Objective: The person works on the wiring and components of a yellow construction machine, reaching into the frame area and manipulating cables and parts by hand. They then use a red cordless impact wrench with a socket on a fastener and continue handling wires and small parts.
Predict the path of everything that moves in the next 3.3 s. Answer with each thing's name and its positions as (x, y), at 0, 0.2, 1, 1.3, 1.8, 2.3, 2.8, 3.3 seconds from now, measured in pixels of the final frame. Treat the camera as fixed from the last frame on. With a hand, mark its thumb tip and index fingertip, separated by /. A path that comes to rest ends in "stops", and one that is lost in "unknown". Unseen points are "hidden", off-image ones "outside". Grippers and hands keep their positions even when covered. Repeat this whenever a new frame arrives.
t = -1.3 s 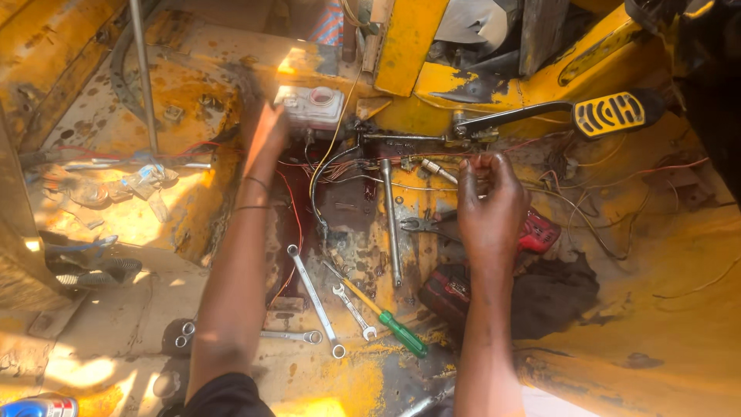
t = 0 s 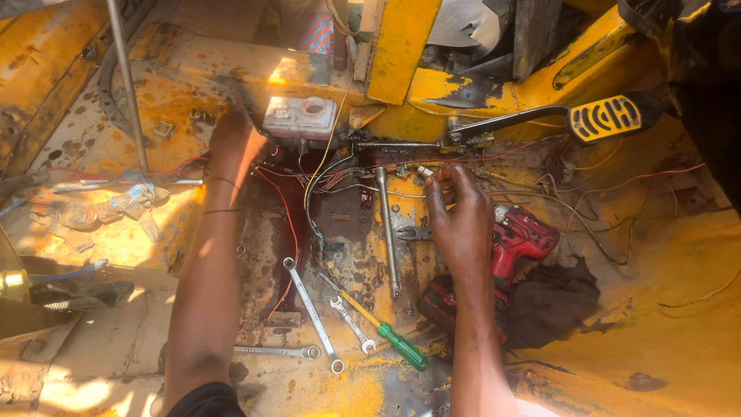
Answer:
small pink-red plastic cap: hidden (275, 116) (310, 105) (318, 120) (331, 148) (345, 180) (401, 282) hidden
left hand: (272, 141)/(255, 137) (266, 100)/(245, 94) (305, 78)/(295, 68) (307, 76)/(303, 85) (306, 103)/(308, 92) (342, 176)/(324, 162) (400, 252)/(394, 234) (410, 244)/(392, 221)
right hand: (429, 180)/(437, 178) (426, 182)/(435, 180) (420, 190)/(428, 186) (420, 192)/(425, 187) (415, 194)/(422, 189) (362, 217)/(385, 176) (390, 295)/(403, 272) outside

